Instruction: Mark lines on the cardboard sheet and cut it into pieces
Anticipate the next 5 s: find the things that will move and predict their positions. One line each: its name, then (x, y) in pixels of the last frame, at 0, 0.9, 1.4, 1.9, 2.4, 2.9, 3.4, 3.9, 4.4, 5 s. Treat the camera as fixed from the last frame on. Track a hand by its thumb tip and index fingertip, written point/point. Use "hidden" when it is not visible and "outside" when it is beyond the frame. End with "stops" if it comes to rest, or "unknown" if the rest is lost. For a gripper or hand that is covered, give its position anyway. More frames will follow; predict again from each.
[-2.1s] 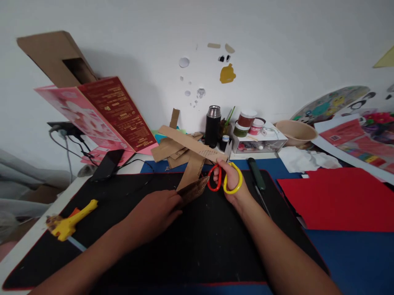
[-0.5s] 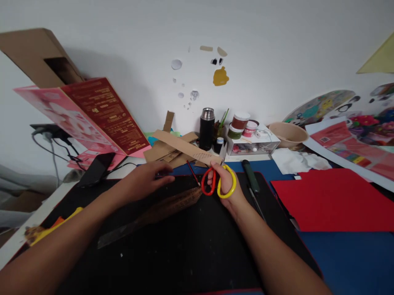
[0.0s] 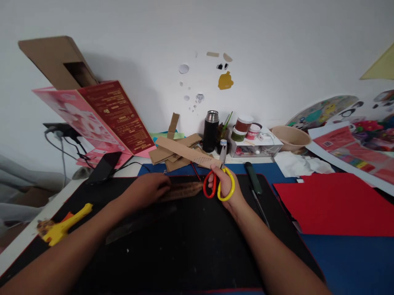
scissors with red and yellow handles: (220, 170) (209, 180) (172, 227) (163, 239) stops
long rectangular cardboard strip: (188, 153) (170, 155) (152, 151) (169, 179) (174, 170) (176, 180) (178, 183) (176, 183) (176, 178) (170, 184)
left hand: (167, 187)/(170, 189) (154, 165)/(155, 167) (135, 160)/(140, 159) (152, 184)/(161, 178) (158, 177)/(161, 160) (159, 189)/(161, 172) (160, 191)/(162, 178) (157, 191)/(161, 183) (154, 185)/(158, 180) (149, 176)/(148, 178)
right hand: (210, 164)/(212, 174) (196, 176)/(196, 179) (157, 248)/(171, 231) (190, 189)/(183, 194) (198, 166)/(203, 177) (203, 169)/(208, 180) (198, 173)/(204, 181) (198, 175)/(202, 179) (200, 173)/(200, 172) (198, 172)/(207, 192)

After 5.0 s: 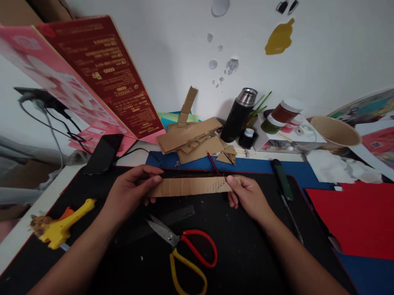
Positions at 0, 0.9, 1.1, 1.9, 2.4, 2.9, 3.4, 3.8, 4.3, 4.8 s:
left hand: (163, 176)/(160, 174) (174, 188)/(172, 175) (173, 185)/(170, 178) (180, 191)/(182, 182) (181, 190)/(181, 182) (183, 190)/(188, 179) (186, 188)/(189, 182) (189, 191)/(189, 186) (188, 190)/(191, 183) (189, 189)/(192, 184)
right hand: (226, 175)/(233, 198) (226, 173)/(233, 194) (227, 174)/(228, 187) (222, 179)/(220, 178) (221, 180)/(220, 179) (220, 179)/(219, 178) (221, 181)/(219, 180) (221, 183)/(218, 181) (224, 179)/(221, 176) (223, 180)/(220, 177)

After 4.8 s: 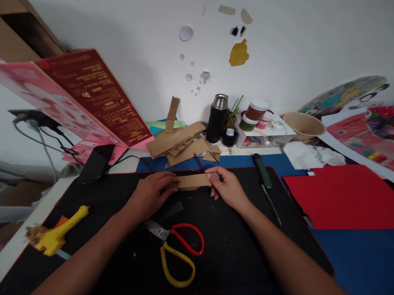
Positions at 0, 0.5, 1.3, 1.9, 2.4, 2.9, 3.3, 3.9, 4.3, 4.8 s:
long rectangular cardboard strip: (183, 182) (183, 182) (171, 182) (172, 181) (170, 181) (172, 182) (176, 181) (182, 181) (180, 182) (178, 181)
left hand: (176, 187)/(179, 182) (176, 187)/(179, 182) (142, 188)/(144, 170) (146, 183)/(151, 173) (150, 185)/(155, 167) (155, 187)/(160, 176) (169, 184)/(177, 177) stops
right hand: (206, 175)/(205, 173) (205, 176)/(205, 168) (192, 187)/(187, 176) (190, 187)/(188, 176) (190, 186)/(188, 176) (188, 188)/(186, 177) (191, 184)/(189, 175) (209, 174)/(206, 170) (207, 176)/(203, 172) (205, 175)/(201, 172)

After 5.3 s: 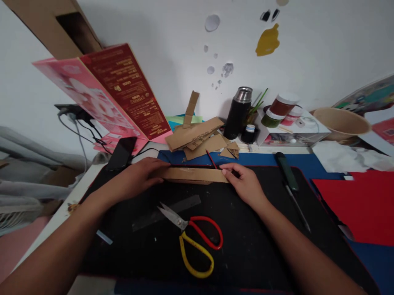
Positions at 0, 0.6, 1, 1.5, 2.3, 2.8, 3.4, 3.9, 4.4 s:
long rectangular cardboard strip: (191, 174) (192, 174) (192, 175) (194, 181) (196, 167) (191, 190) (193, 177) (199, 173) (198, 177)
left hand: (163, 178)/(170, 166) (167, 178)/(173, 169) (174, 179)/(179, 168) (181, 185)/(184, 184) (178, 165)/(180, 166) (171, 201)/(178, 195) (175, 182)/(184, 173) (174, 173)/(184, 163) (170, 178)/(179, 166)
right hand: (224, 170)/(219, 168) (223, 170)/(219, 169) (223, 170)/(218, 170) (228, 167)/(223, 176) (225, 171)/(222, 177) (223, 181)/(217, 178) (222, 178)/(217, 174) (225, 172)/(221, 170) (230, 165)/(224, 168)

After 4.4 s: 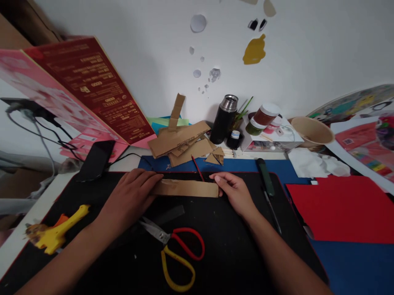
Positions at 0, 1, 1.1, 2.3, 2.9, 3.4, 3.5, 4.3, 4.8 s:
long rectangular cardboard strip: (182, 188) (173, 185) (172, 185) (179, 192) (178, 189) (175, 187) stops
left hand: (153, 190)/(163, 176) (129, 187)/(132, 162) (130, 188)/(134, 164) (165, 200)/(168, 182) (175, 195)/(180, 182) (178, 193)/(182, 182) stops
right hand: (214, 176)/(209, 178) (214, 179)/(210, 178) (213, 179)/(210, 178) (210, 182)/(206, 182) (210, 180)/(206, 181) (205, 185)/(203, 181) (202, 190)/(200, 181) (202, 192)/(200, 181) (197, 195)/(194, 181)

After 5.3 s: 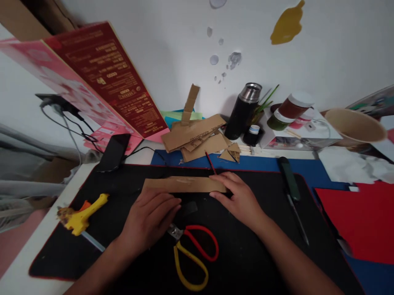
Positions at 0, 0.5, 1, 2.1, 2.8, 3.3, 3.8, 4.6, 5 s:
long rectangular cardboard strip: (185, 185) (185, 184) (186, 183) (189, 182) (189, 185) (189, 185) (186, 184) (216, 154) (209, 195)
boat-shaped cardboard piece with pointed ends: hidden hidden hidden hidden hidden hidden hidden (191, 187) (177, 174)
left hand: (175, 203)/(180, 203) (172, 197)/(177, 193) (172, 191)/(176, 188) (170, 190)/(178, 185) (172, 199)/(181, 186) (172, 196)/(179, 186) (175, 193)/(178, 184) (174, 188)/(178, 170) (157, 172)/(158, 157)
right hand: (211, 191)/(207, 178) (211, 190)/(208, 178) (212, 189)/(209, 177) (226, 177)/(223, 172) (222, 181)/(218, 178) (220, 180)/(217, 179) (221, 182)/(217, 180) (260, 168)/(252, 172) (247, 187)/(243, 190)

